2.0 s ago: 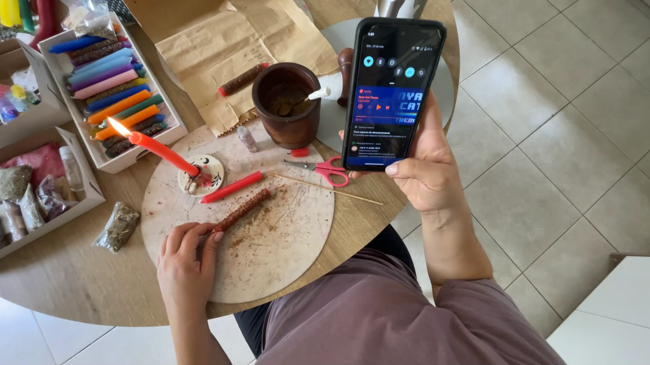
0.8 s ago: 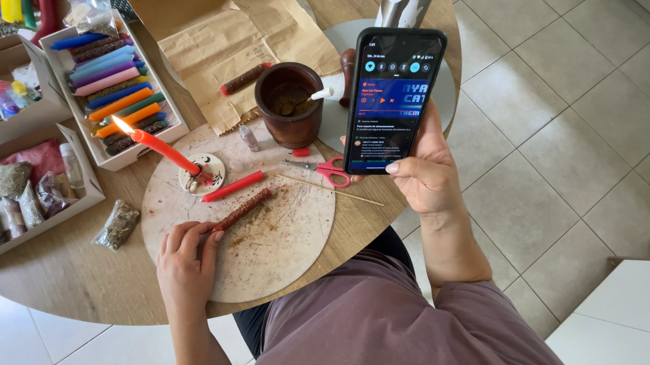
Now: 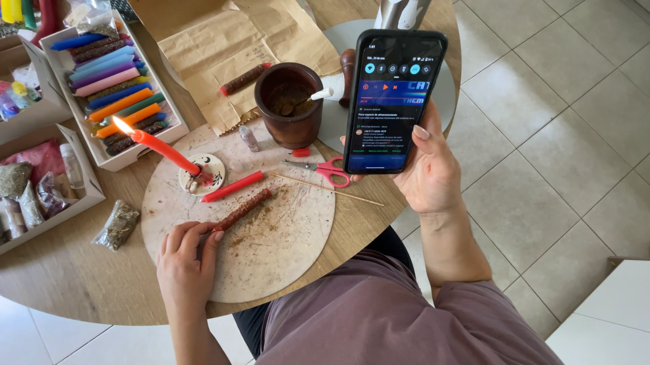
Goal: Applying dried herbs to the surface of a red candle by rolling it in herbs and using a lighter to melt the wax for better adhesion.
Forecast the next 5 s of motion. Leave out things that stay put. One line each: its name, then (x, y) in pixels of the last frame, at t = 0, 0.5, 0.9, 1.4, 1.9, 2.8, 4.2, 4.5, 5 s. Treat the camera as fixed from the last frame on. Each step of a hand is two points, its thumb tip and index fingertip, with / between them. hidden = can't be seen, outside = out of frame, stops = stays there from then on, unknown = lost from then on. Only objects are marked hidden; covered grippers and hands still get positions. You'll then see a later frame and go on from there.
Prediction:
black smartphone: (393, 102) (390, 103) (437, 96) (581, 90) (455, 86) (278, 131) stops
small gold spoon with white handle end: (310, 98) (310, 98) (310, 98) (310, 98) (310, 98) (310, 98) (298, 104) (307, 104) (314, 86)
right hand: (412, 128)/(394, 88) (412, 128)/(393, 86) (468, 111)/(398, 79) (576, 107)/(500, 95) (482, 69)/(463, 75) (281, 205)/(278, 196) (298, 98)/(294, 96) (311, 94)/(304, 100) (316, 78)/(314, 79)

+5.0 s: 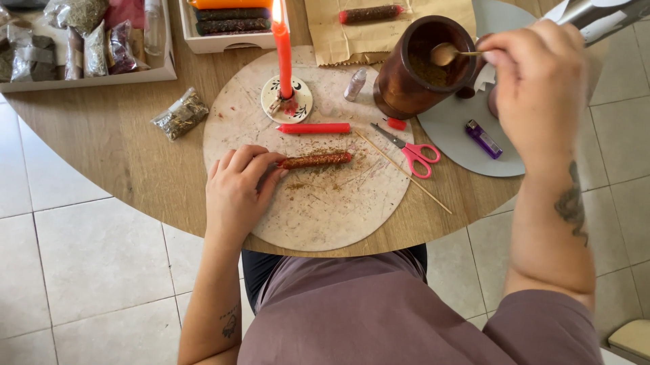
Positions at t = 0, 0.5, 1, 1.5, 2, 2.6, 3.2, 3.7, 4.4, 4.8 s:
small gold spoon with white handle end: (475, 54) (463, 63) (460, 68) (468, 64) (332, 145) (311, 152) (311, 150) (328, 150) (322, 157) (339, 146)
right hand: (490, 45)/(488, 45) (479, 53)/(467, 58) (476, 61)/(465, 63) (487, 56)/(477, 61) (334, 145)/(328, 134) (322, 148)/(307, 146) (323, 146)/(306, 145) (339, 148)/(323, 147) (331, 151)/(322, 152) (352, 144)/(339, 145)

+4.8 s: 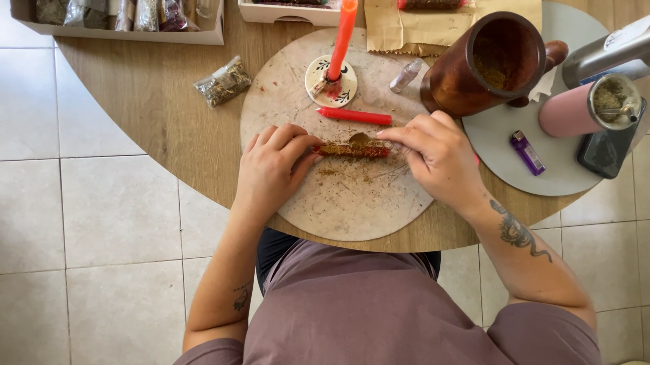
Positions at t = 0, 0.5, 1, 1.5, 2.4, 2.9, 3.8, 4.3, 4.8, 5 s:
small gold spoon with white handle end: (382, 140) (379, 140) (405, 143) (403, 145) (402, 147) (392, 145) (386, 144) (390, 146) (411, 150) (400, 152)
right hand: (396, 140)/(383, 138) (394, 139)/(378, 140) (424, 146)/(408, 146) (422, 147)/(405, 147) (416, 146)/(403, 146) (405, 145)/(391, 143) (402, 143)/(386, 143) (403, 146)/(390, 144) (424, 152)/(411, 150) (414, 156)/(400, 155)

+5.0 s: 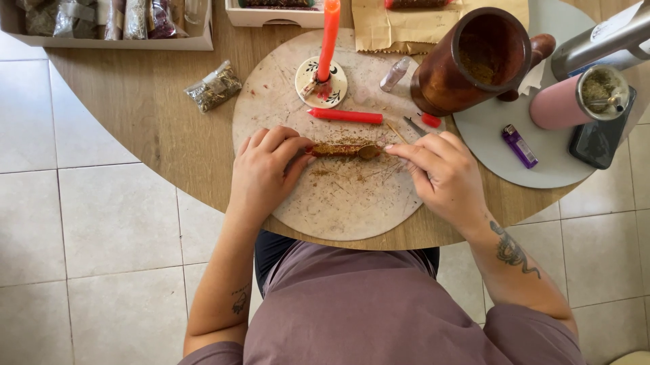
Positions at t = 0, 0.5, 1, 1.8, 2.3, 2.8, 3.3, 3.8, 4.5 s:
small gold spoon with white handle end: (391, 150) (395, 142) (412, 143) (364, 143) (354, 147) (341, 149) (355, 146) (371, 151) (377, 147)
right hand: (404, 154)/(391, 153) (406, 142)/(393, 140) (424, 145)/(411, 144) (384, 143)/(363, 144) (375, 145)/(354, 143) (363, 147)/(343, 143) (375, 148)/(358, 145) (385, 153)/(372, 149) (388, 148)/(376, 145)

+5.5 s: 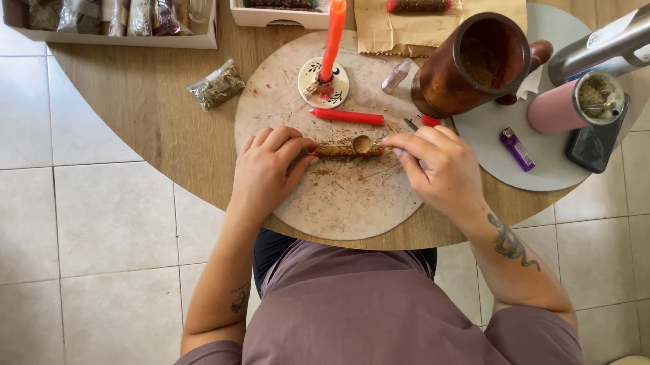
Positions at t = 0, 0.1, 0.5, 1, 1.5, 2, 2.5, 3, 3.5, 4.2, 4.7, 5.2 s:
small gold spoon with white handle end: (387, 145) (374, 144) (396, 147) (398, 147) (411, 148) (405, 147) (414, 150) (423, 139) (455, 112) (504, 73) stops
pink-handled scissors: (411, 125) (411, 125) (411, 125) (411, 125) (411, 125) (411, 125) (411, 125) (411, 125) (411, 125) (411, 125) (411, 125) (443, 150)
short red candle stub: (431, 121) (431, 121) (431, 121) (431, 121) (431, 121) (431, 121) (431, 121) (431, 121) (431, 121) (430, 122) (401, 175) (355, 138)
left hand: (312, 155)/(310, 149) (313, 156)/(310, 149) (314, 155)/(310, 148) (315, 155)/(310, 148) (314, 155)/(311, 148) (314, 156)/(311, 147) (315, 156)/(312, 150) (314, 155)/(311, 148) (316, 157)/(310, 147) (314, 161)/(311, 147) (366, 182)/(369, 166) (374, 149)/(362, 128)
right hand: (397, 148)/(386, 146) (386, 146)/(374, 145) (405, 145)/(393, 144) (411, 149)/(400, 146) (422, 147)/(411, 147) (415, 148)/(404, 144) (423, 149)/(412, 149) (441, 153)/(427, 146) (487, 74)/(493, 55) (440, 131)/(447, 122) (406, 185)/(416, 177) (464, 164)/(467, 153)

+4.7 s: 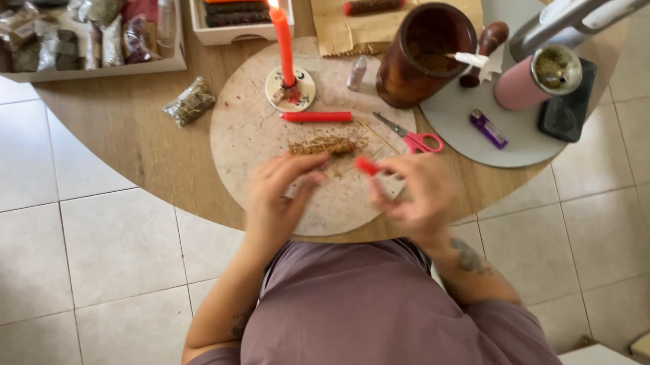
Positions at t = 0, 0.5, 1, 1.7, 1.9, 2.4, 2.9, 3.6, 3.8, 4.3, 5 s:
pink-handled scissors: (411, 138) (412, 139) (417, 140) (396, 125) (395, 126) (402, 129) (420, 133) (346, 152) stops
short red candle stub: (367, 165) (316, 134) (362, 99) (357, 113) (359, 115) (360, 114) (358, 108) (346, 62) (303, 7) (284, 10) (333, 59)
left hand: (330, 175)/(331, 160) (332, 143)/(319, 124) (373, 108)/(373, 93) (368, 126)/(367, 101) (366, 124)/(367, 102) (368, 125)/(369, 103) (361, 121)/(360, 103) (307, 131)/(292, 123) (255, 144)/(257, 136) (290, 171)/(276, 145) (285, 162)/(278, 150)
right hand: (371, 174)/(379, 166) (434, 151)/(435, 139) (433, 154)/(434, 138) (392, 154)/(400, 121) (391, 153)/(399, 121) (401, 154)/(401, 130) (442, 148)/(447, 144) (335, 74)/(344, 56) (302, 19)/outside (285, 23)/(285, 3) (332, 70)/(335, 48)

